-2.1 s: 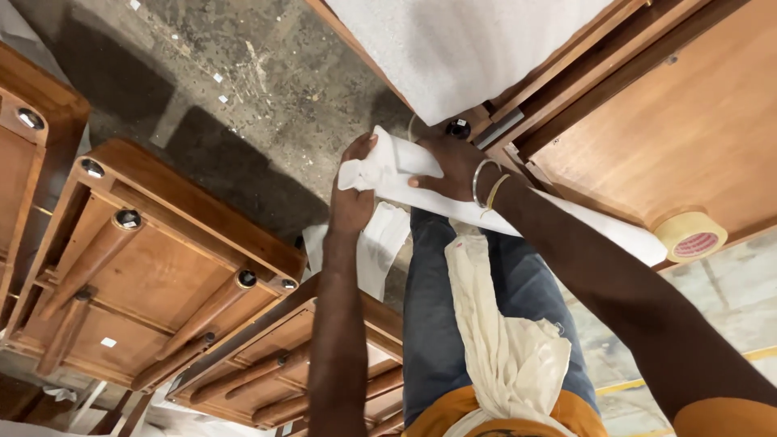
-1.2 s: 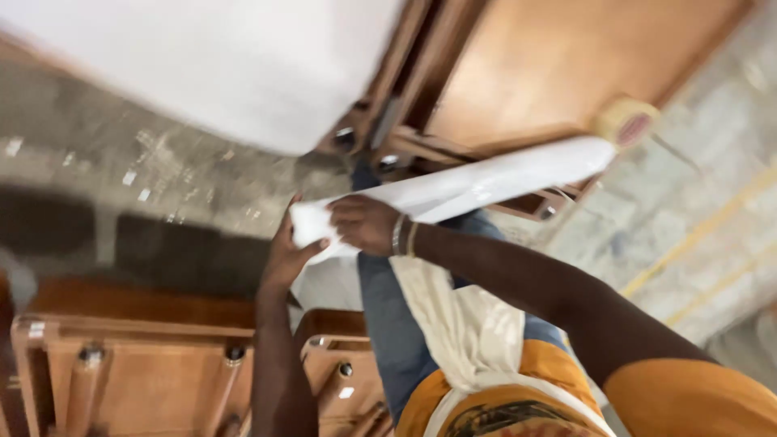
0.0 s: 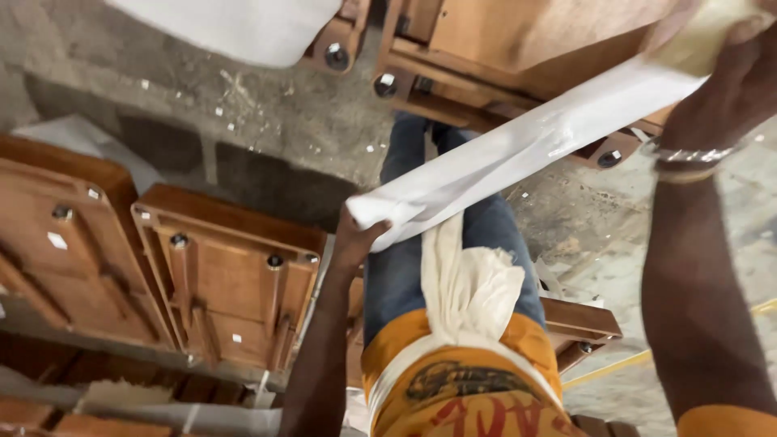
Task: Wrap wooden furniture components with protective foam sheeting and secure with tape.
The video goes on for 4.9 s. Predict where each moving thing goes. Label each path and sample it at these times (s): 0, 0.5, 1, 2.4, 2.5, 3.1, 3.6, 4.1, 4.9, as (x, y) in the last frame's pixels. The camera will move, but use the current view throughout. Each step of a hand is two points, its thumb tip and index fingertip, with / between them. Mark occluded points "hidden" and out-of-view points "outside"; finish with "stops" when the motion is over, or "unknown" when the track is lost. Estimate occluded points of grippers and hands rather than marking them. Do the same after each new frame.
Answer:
long foam-wrapped bundle: (522, 148) (541, 166) (523, 172) (547, 157) (550, 159) (568, 157) (572, 148) (566, 154) (568, 153)
roll of clear packing tape: (710, 34) (372, 194) (395, 174) (403, 201) (404, 202) (407, 191) (431, 254) (438, 264) (447, 258)
left hand: (385, 223)/(364, 199) (411, 255)/(371, 223) (389, 179)/(363, 136) (391, 199)/(389, 195) (387, 204)/(390, 194) (424, 261)/(395, 202) (413, 237)/(401, 198) (406, 237)/(398, 191) (424, 225)/(411, 192)
right hand: (720, 43)/(707, 30) (386, 196)/(381, 192) (405, 176)/(403, 170) (445, 183)/(421, 174) (444, 182)/(423, 174) (436, 170)/(424, 161) (438, 244)/(425, 233) (434, 262)/(433, 257) (451, 251)/(450, 244)

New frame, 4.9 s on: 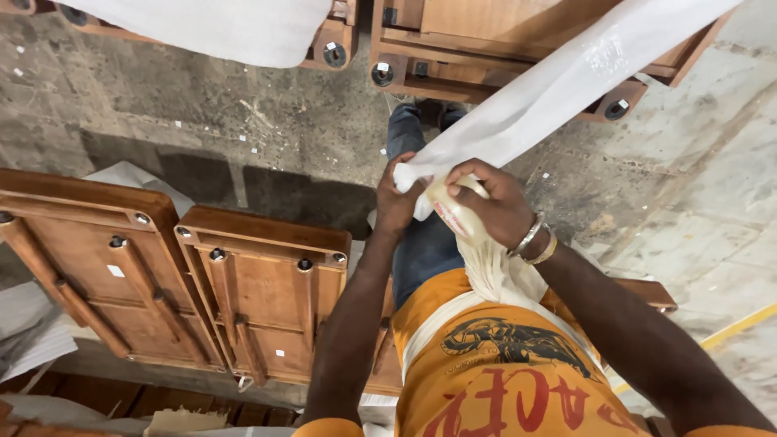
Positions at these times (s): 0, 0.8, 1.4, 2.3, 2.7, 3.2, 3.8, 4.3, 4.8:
long foam-wrapped bundle: (561, 83) (559, 81) (600, 75) (601, 65) (606, 44) (572, 48) (516, 75) (528, 68) (529, 57)
roll of clear packing tape: (455, 204) (458, 206) (419, 140) (416, 139) (429, 137) (439, 171) (441, 156) (442, 164) (439, 193)
left hand: (431, 183)/(415, 154) (437, 173)/(417, 139) (454, 190)/(427, 171) (450, 185)/(426, 158) (441, 180)/(410, 157) (415, 149)/(399, 123) (413, 142)/(403, 109) (436, 156)/(445, 155) (434, 153)/(434, 155)
right hand: (455, 188)/(454, 183) (454, 209)/(459, 193) (442, 192)/(433, 178) (402, 95)/(415, 87) (431, 119)/(436, 98) (433, 160)/(447, 142) (431, 150)/(449, 138) (433, 162)/(445, 153) (414, 205)/(419, 205)

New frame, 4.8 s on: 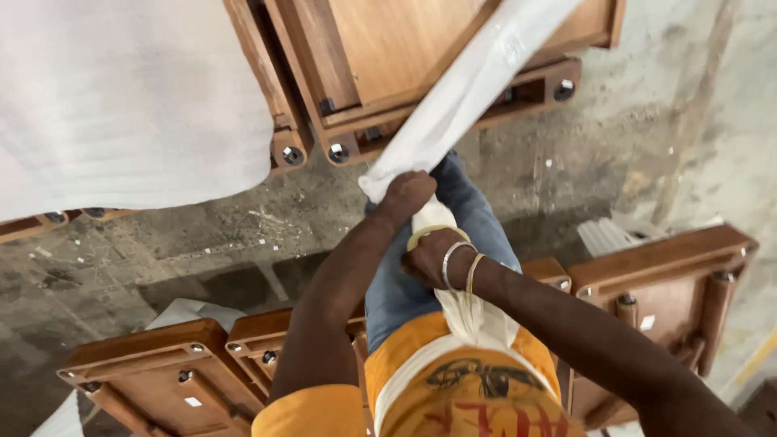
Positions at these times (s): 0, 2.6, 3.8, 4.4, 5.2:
long foam-wrapped bundle: (471, 87) outside outside stops
roll of clear packing tape: (437, 240) hidden (496, 187) (574, 131) (706, 35)
white foam sheet: (128, 97) (128, 97) (43, 119) (296, 112) (446, 28)
left hand: (425, 203)/(426, 204) outside (212, 186)/(235, 193) (479, 150)/(491, 135) (420, 154)/(425, 154)
right hand: (418, 261)/(424, 259) (486, 217)/(488, 219) (486, 200)/(476, 185) (569, 151)/(563, 136) (679, 28)/(700, 13)

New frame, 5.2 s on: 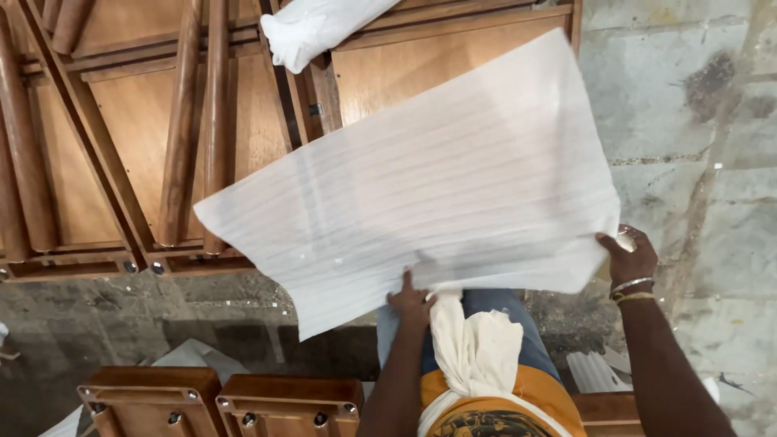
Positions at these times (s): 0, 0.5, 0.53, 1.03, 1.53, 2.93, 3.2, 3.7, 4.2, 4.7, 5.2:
roll of clear packing tape: (624, 240) (665, 236) (671, 236) (713, 152) (437, 41) (470, 46) stops
white foam sheet: (431, 194) (452, 178) (451, 180) (435, 187) (421, 185) (403, 179) (406, 170) (400, 163) (424, 160) (423, 159) (414, 167)
tapered wooden table leg: outside outside outside outside outside outside outside (448, 56) (546, 167) (454, 225) (438, 219)
left hand: (402, 273)/(411, 269) (382, 285)/(395, 294) (383, 285)/(395, 294) (370, 280)/(370, 282) (369, 289)/(369, 290) (406, 271)/(402, 276) (402, 269)/(397, 276) (408, 263)/(406, 266) (424, 274)/(413, 270) (419, 270)/(414, 266) (417, 275)/(409, 269)
right hand: (596, 236)/(615, 227) (641, 221)/(663, 217) (642, 223)/(665, 220) (676, 163)/(692, 143) (434, 78)/(410, 68) unknown

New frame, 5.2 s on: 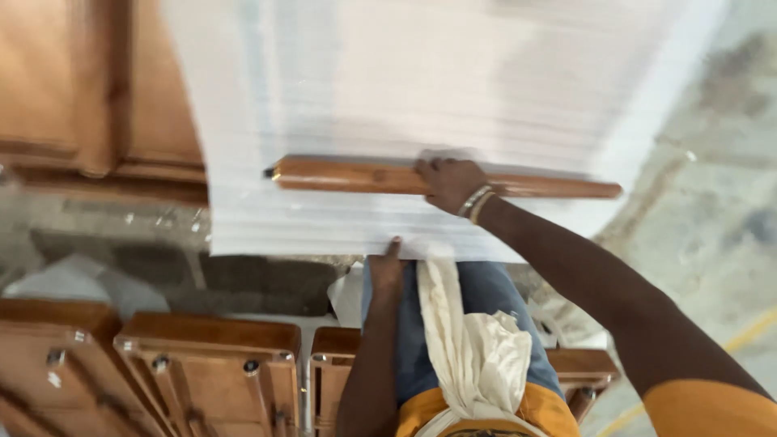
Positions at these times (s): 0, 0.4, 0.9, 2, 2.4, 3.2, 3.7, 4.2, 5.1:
white foam sheet: (431, 103) (406, 98) (443, 108) (439, 108) (444, 96) (463, 79) (450, 81) (415, 73) (410, 63)
tapered wooden table leg: outside outside outside outside outside outside outside outside (674, 16)
left hand: (400, 239)/(388, 229) (396, 240)/(385, 231) (408, 247)/(395, 232) (411, 247)/(397, 234) (409, 195)/(415, 206) (407, 187)/(398, 151) (398, 187)/(392, 147) (387, 185)/(389, 149) (397, 177)/(397, 141)
right hand: (427, 198)/(421, 166) (424, 195)/(421, 162) (425, 201)/(424, 168) (418, 198)/(418, 161) (451, 183)/(464, 165) (491, 176)/(515, 159) outside outside outside

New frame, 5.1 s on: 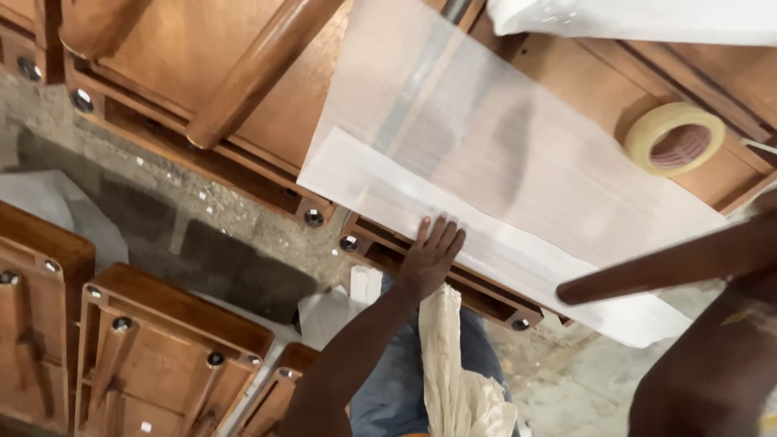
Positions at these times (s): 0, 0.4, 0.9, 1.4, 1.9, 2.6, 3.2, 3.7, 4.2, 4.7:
white foam sheet: (498, 176) (508, 181) (520, 182) (519, 186) (532, 191) (516, 198) (506, 203) (511, 194) (516, 196) (535, 198)
tapered wooden table leg: (716, 252) outside (603, 315) (533, 271) (516, 259) (513, 255) (501, 257) (509, 258) (507, 258) (514, 256)
left hand: (447, 256)/(462, 230) (441, 262)/(458, 231) (438, 259)/(446, 232) (440, 255)/(450, 235) (443, 250)/(467, 235) (446, 240)/(469, 225) (440, 234)/(464, 224) (423, 238)/(452, 217) (429, 240)/(460, 220) (448, 240)/(471, 215)
right hand: outside outside (660, 311)/(652, 312) (571, 267)/(568, 269) (552, 262)/(539, 258) (547, 277)/(555, 267) (520, 283)/(531, 255) (518, 290)/(531, 263) (516, 284)/(527, 258) (520, 283)/(531, 255)

